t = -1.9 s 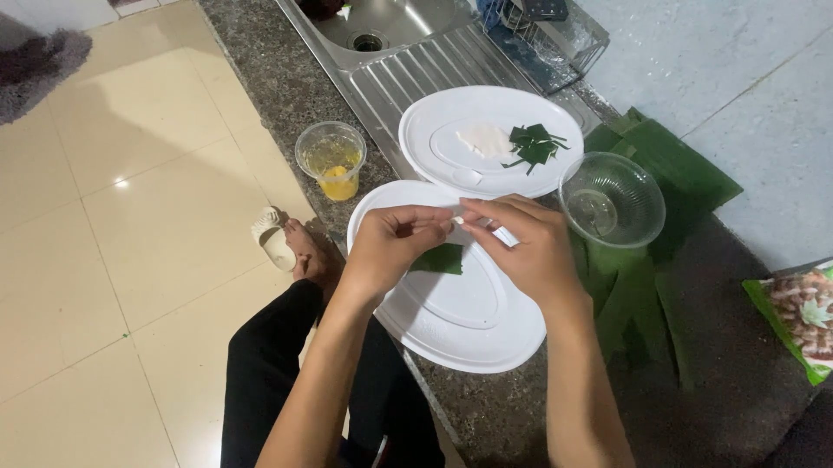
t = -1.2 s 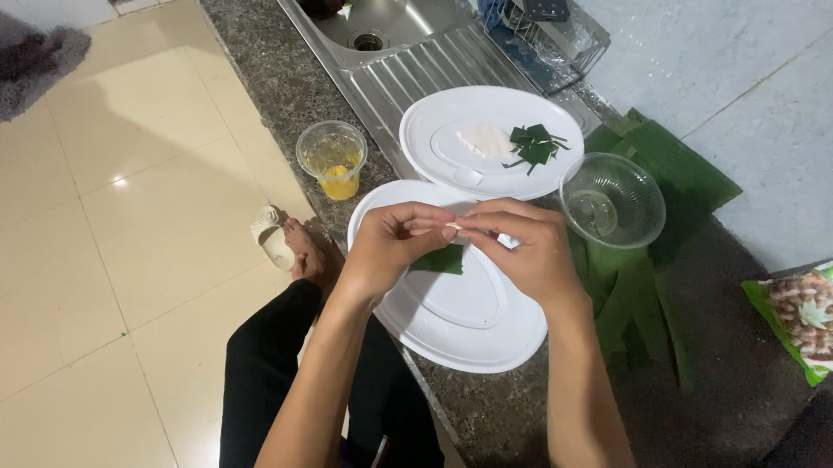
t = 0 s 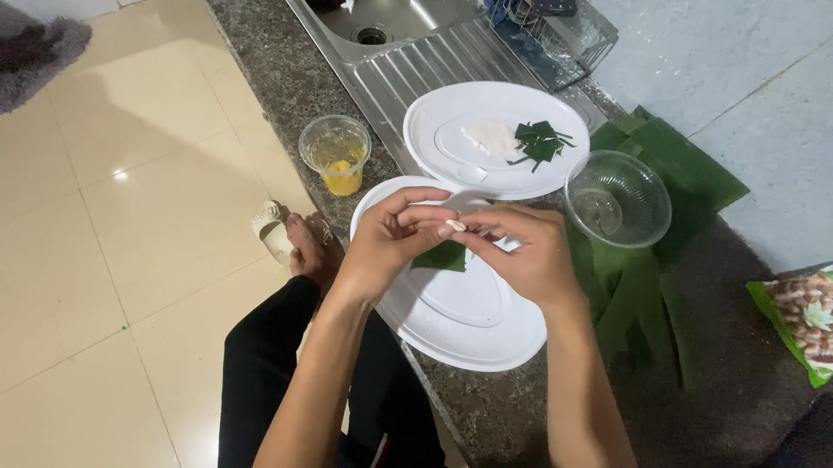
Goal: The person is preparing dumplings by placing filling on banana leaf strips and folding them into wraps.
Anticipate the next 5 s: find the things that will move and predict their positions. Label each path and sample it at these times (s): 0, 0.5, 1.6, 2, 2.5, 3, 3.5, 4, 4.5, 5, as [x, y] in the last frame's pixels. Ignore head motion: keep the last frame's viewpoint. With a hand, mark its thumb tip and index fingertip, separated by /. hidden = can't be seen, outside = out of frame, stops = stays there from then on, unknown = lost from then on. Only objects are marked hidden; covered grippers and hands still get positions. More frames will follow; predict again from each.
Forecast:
small white dough piece: [456, 225] [453, 236] [441, 257] [439, 255] [438, 253] [436, 257] [427, 256] stops
white plastic spoon: [466, 169] [466, 169] [466, 169] [466, 169] [466, 169] [466, 169] [466, 169] [472, 171] [451, 241] [453, 252]
left hand: [452, 234]/[447, 194] [446, 235]/[439, 188] [420, 273]/[420, 246] [419, 278]/[421, 248] [422, 272]/[421, 248] [418, 270]/[423, 248] [413, 267]/[424, 245] [423, 266]/[410, 229] [421, 274]/[426, 238] [426, 280]/[423, 241]
right hand: [460, 234]/[462, 220] [458, 245]/[456, 218] [448, 268]/[447, 253] [445, 267]/[445, 252] [447, 261]/[442, 256] [445, 257]/[444, 255] [452, 248]/[446, 243] [487, 177]/[476, 166] [481, 258]/[452, 249] [476, 263]/[450, 265]

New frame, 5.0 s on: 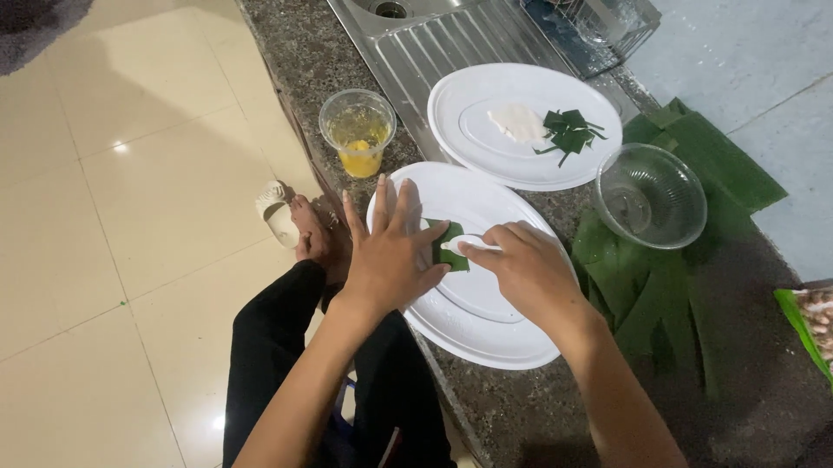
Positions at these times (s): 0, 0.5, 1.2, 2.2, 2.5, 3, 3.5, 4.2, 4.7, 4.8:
white plastic spoon: [474, 242] [472, 238] [467, 244] [462, 244] [473, 240] [473, 239] [504, 221] [485, 215] [470, 220] [471, 220]
left hand: [444, 269]/[441, 229] [443, 269]/[443, 228] [444, 268]/[443, 228] [446, 269]/[442, 228] [451, 259]/[440, 209] [449, 237]/[446, 227] [451, 242]/[448, 230] [434, 258]/[431, 215] [439, 275]/[435, 221] [439, 275]/[435, 220]
right hand: [497, 254]/[468, 255] [496, 251]/[464, 248] [489, 261]/[462, 256] [485, 252]/[462, 248] [488, 249]/[473, 241] [487, 247]/[470, 240] [482, 235]/[475, 228] [461, 235]/[461, 229] [454, 245]/[459, 240] [458, 240]/[464, 239]

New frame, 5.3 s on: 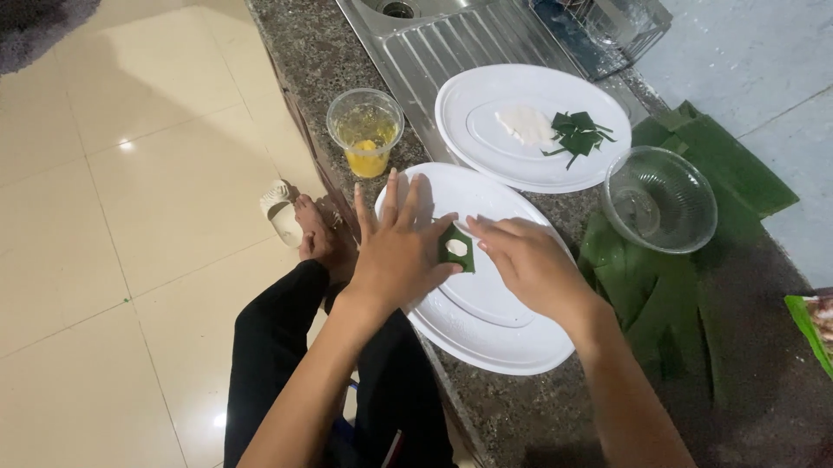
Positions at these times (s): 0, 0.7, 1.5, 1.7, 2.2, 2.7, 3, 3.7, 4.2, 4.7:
right hand: [478, 242]/[466, 234] [480, 255]/[458, 251] [487, 254]/[470, 253] [489, 257]/[469, 255] [489, 255]/[472, 251] [486, 243]/[470, 241] [487, 248]/[470, 248] [496, 252]/[482, 250] [488, 245]/[476, 246] [489, 250]/[475, 249]

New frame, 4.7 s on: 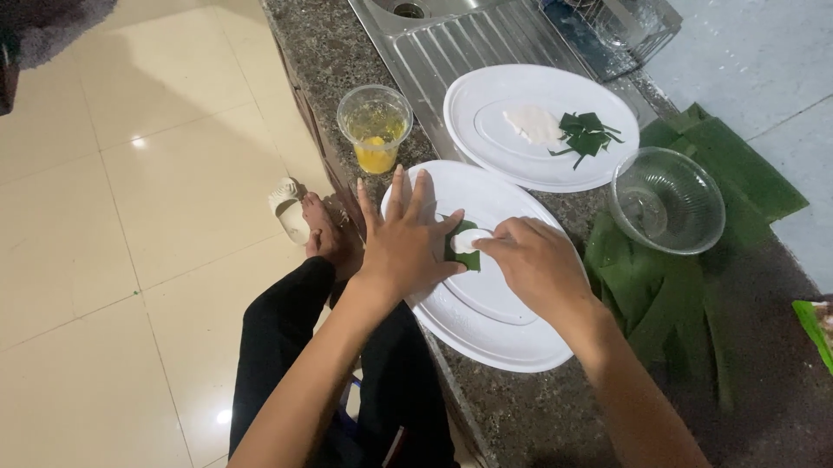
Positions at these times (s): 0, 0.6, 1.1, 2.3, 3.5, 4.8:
white plastic spoon: [482, 238] [490, 242] [479, 244] [481, 233] [487, 222] [416, 148]
clear plastic cup of yellow filling: [375, 129] [375, 129] [375, 129] [375, 129] [375, 129] [398, 151]
left hand: [460, 269]/[456, 217] [462, 268]/[456, 216] [460, 269]/[456, 217] [460, 267]/[457, 217] [472, 262]/[449, 200] [413, 162]/[378, 126]
right hand: [493, 250]/[479, 248] [501, 259]/[488, 256] [490, 257]/[478, 257] [487, 246]/[480, 244] [512, 243]/[492, 229] [429, 153]/[413, 152]

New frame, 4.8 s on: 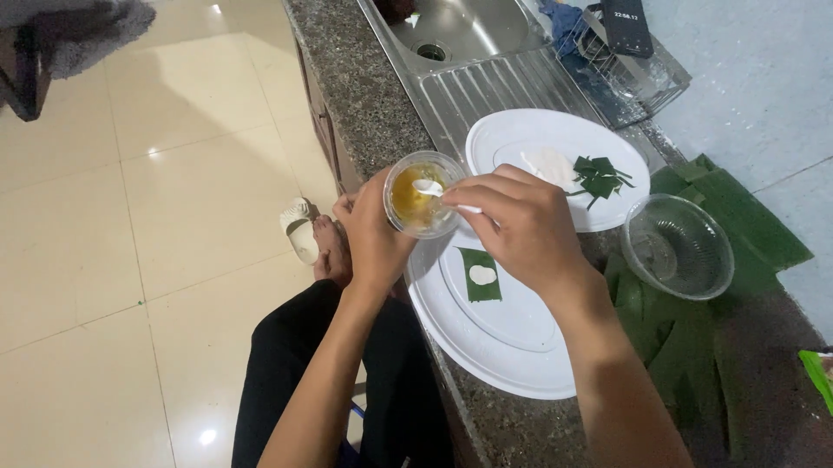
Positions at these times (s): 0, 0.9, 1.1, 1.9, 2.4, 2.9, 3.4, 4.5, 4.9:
white plastic spoon: [445, 196] [440, 210] [440, 213] [538, 240] [512, 259] [506, 261] [513, 255] [503, 263] [504, 264]
clear plastic cup of yellow filling: [424, 195] [432, 213] [433, 211] [389, 170] [400, 170] stops
left hand: [435, 205]/[406, 171] [440, 214]/[412, 185] [439, 217]/[409, 186] [406, 215]/[358, 156] [452, 304]/[474, 284] [456, 306]/[476, 283] [453, 306]/[471, 286] [464, 296]/[460, 277] [465, 297]/[461, 277]
right hand: [456, 201]/[442, 200] [458, 210]/[441, 222] [460, 213]/[443, 228] [544, 242]/[551, 228] [521, 250]/[516, 247] [516, 255]/[509, 249] [521, 251]/[517, 243] [514, 257]/[507, 253] [514, 259]/[507, 255]

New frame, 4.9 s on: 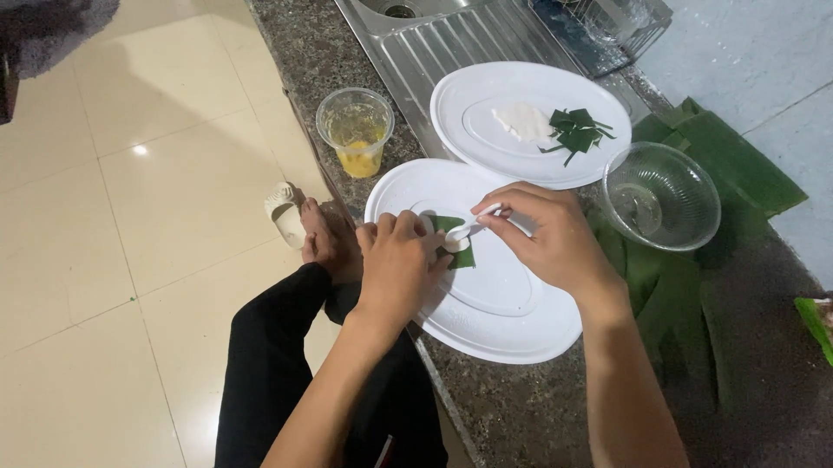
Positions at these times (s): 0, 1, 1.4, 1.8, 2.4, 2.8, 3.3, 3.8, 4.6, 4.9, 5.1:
small white dough piece: [457, 242] [457, 242] [457, 242] [457, 242] [466, 184] [475, 217] [476, 212] [472, 212] [468, 221] [470, 224] [471, 227]
small banana leaf rectangle: [456, 243] [456, 243] [456, 243] [456, 241] [468, 184] [479, 220] [480, 215] [474, 223] [472, 226] [471, 232] [471, 234]
white plastic spoon: [472, 224] [477, 220] [535, 215] [522, 249] [511, 267] stops
left hand: [443, 264]/[438, 244] [443, 263]/[438, 244] [425, 228]/[428, 214] [431, 224]/[435, 212] [448, 209]/[445, 205] [461, 227]/[463, 211] [458, 215]/[461, 196] [452, 210]/[461, 192] [461, 208]/[463, 200] stops
right hand: [484, 217]/[476, 214] [488, 214]/[480, 209] [539, 197]/[542, 179] [524, 223]/[519, 196] [500, 202]/[492, 188] [500, 197]/[494, 190] [502, 208]/[493, 196] [499, 210]/[484, 197] [505, 197]/[475, 191] [479, 213]/[474, 205] [481, 214]/[474, 208]

